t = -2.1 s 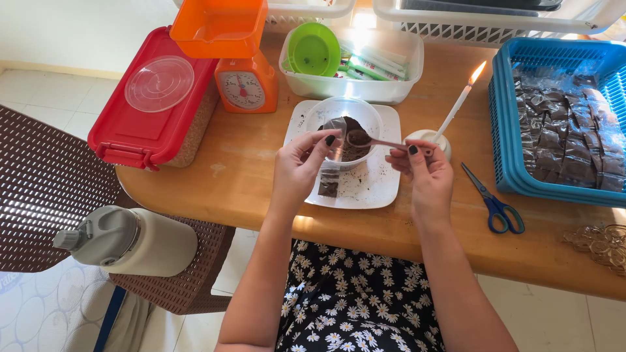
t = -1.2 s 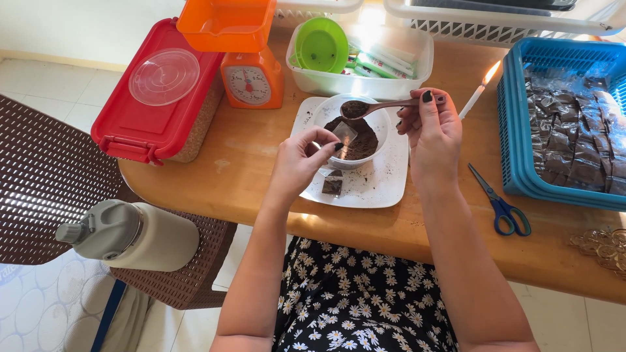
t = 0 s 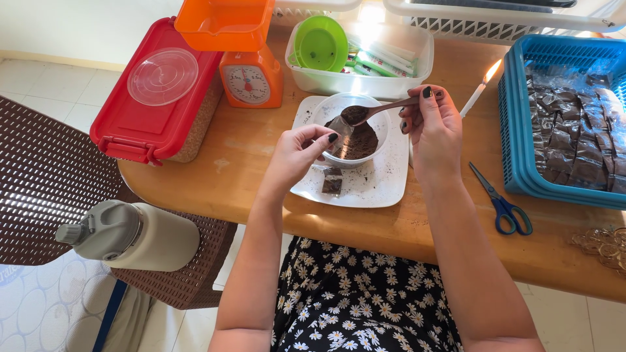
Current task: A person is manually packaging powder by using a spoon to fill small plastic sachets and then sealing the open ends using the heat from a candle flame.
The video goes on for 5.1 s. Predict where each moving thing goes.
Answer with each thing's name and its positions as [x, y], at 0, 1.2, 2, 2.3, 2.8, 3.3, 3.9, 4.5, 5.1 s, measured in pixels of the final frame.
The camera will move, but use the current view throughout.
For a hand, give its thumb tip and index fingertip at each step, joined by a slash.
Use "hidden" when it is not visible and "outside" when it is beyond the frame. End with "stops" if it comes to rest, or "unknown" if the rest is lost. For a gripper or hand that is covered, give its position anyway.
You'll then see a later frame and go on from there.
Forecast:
small pink plastic spoon: [387, 106] [377, 96] [366, 86] [365, 84] [383, 70] [369, 152] hidden hidden [384, 160]
clear plastic strip of powder sachets: [335, 159] [322, 159] [319, 163] [328, 163] [337, 161] [338, 160] [392, 189] [421, 207] [416, 212]
left hand: [333, 138]/[339, 137] [332, 134]/[342, 127] [337, 130]/[345, 118] [347, 124]/[353, 113] [342, 120]/[351, 114] [344, 118]/[346, 111] [385, 135]/[390, 130] [409, 150]/[414, 144] [434, 172]/[436, 166]
right hand: [426, 90]/[412, 96] [409, 65]/[390, 75] [382, 59]/[371, 69] [379, 57]/[370, 63] [414, 55]/[411, 58] [378, 159]/[370, 151] [405, 183]/[408, 184] [428, 204]/[428, 213] [421, 214]/[426, 205]

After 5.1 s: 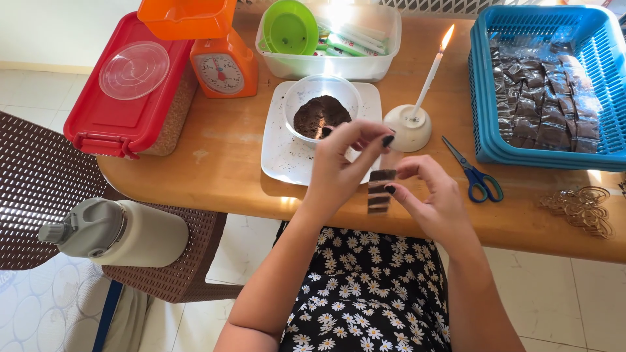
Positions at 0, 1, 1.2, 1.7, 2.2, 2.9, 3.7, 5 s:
clear plastic strip of powder sachets: [381, 182] [392, 184] [391, 184] [389, 181] [390, 180] [387, 178] [392, 176] [396, 180]
left hand: [392, 139]/[393, 134] [391, 166]/[398, 157] [386, 164]/[394, 158] [389, 165]/[394, 157] [386, 160]/[384, 139] [383, 160]/[396, 151] [387, 162]/[400, 155] [393, 166]/[398, 158]
right hand: [389, 185]/[393, 176] [414, 162]/[407, 159] [409, 162]/[405, 153] [412, 164]/[425, 159] [408, 165]/[400, 159] [411, 167]/[407, 149] [412, 168]/[409, 153] [411, 169]/[407, 156]

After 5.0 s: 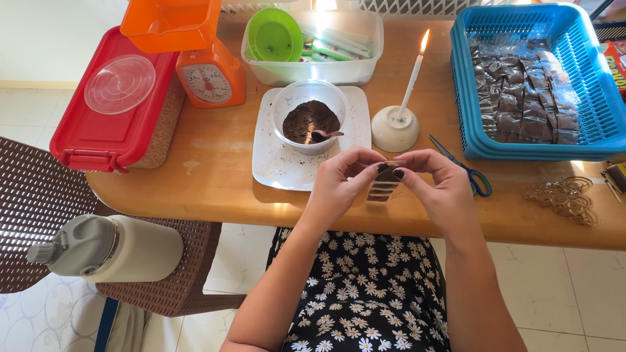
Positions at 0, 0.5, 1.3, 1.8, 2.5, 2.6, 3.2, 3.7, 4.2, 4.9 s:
right hand: [399, 169]/[395, 157] [404, 168]/[400, 161] [406, 167]/[399, 161] [403, 169]/[397, 163] [404, 172]/[400, 164] [404, 172]/[400, 165] [402, 171]/[397, 166] [413, 173]/[407, 170] [411, 168]/[405, 165] [412, 166]/[404, 165]

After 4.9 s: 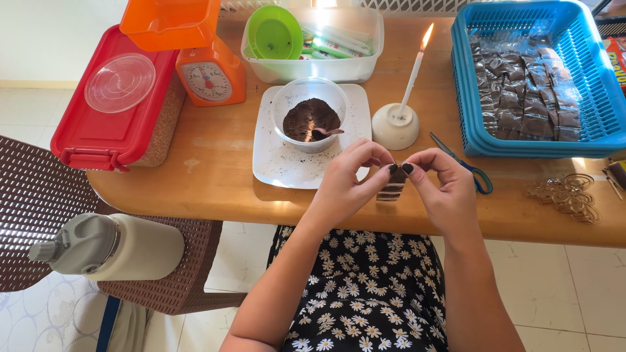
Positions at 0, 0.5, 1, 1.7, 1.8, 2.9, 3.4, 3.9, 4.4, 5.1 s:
left hand: [391, 169]/[393, 162] [388, 168]/[392, 167] [387, 168]/[392, 161] [386, 167]/[390, 165] [386, 167]/[390, 165] [400, 174]/[400, 154] [398, 173]/[395, 172] [390, 174]/[394, 175] [391, 172]/[398, 167] [387, 170]/[392, 166]
right hand: [412, 163]/[404, 162] [415, 166]/[409, 168] [417, 165]/[410, 168] [405, 170]/[402, 166] [406, 169]/[403, 166] [413, 167]/[409, 169] [417, 171]/[413, 172] [419, 171]/[416, 176] [417, 169]/[412, 172] [419, 162]/[413, 160]

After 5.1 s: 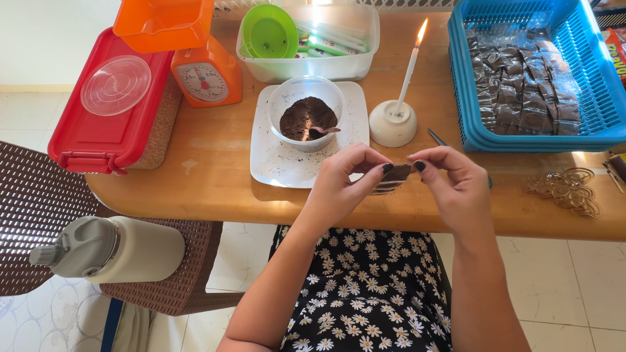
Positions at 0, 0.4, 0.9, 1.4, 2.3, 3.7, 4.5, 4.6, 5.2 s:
clear plastic strip of powder sachets: [393, 178] [389, 182] [398, 176] [411, 147] [409, 98] [401, 89] [405, 87] [407, 87] [416, 85]
left hand: [383, 169]/[388, 164] [386, 168]/[391, 164] [390, 157]/[394, 154] [400, 129]/[406, 118] [398, 92]/[399, 90] [389, 80]/[390, 83] [394, 77]/[395, 80] [395, 77]/[396, 80] [403, 76]/[404, 79]
right hand: [416, 160]/[410, 158] [408, 168]/[403, 164] [419, 156]/[412, 148] [425, 134]/[421, 135] [422, 85]/[420, 88] [410, 72]/[408, 80] [416, 70]/[414, 79] [418, 70]/[416, 79] [426, 70]/[423, 79]

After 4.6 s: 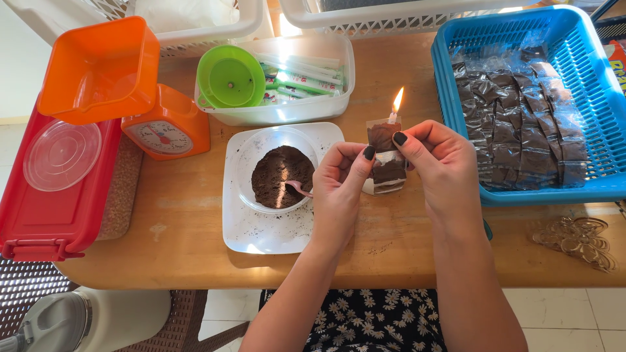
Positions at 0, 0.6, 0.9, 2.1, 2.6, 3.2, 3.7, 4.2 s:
clear plastic strip of powder sachets: [386, 156] [397, 154] [403, 154] [388, 206] [380, 247] [378, 263] [379, 263] [380, 256]
left hand: [370, 150]/[372, 149] [381, 148]/[382, 148] [385, 148]/[388, 146] [381, 189]/[382, 182] [377, 235]/[379, 222] [371, 249]/[374, 240] [375, 256]/[377, 249] [370, 251]/[372, 250]
right hand: [398, 134]/[397, 143] [408, 134]/[405, 142] [415, 133]/[413, 141] [405, 193]/[403, 191] [396, 225]/[391, 214] [393, 241]/[388, 234] [392, 245]/[387, 238] [389, 244]/[385, 240]

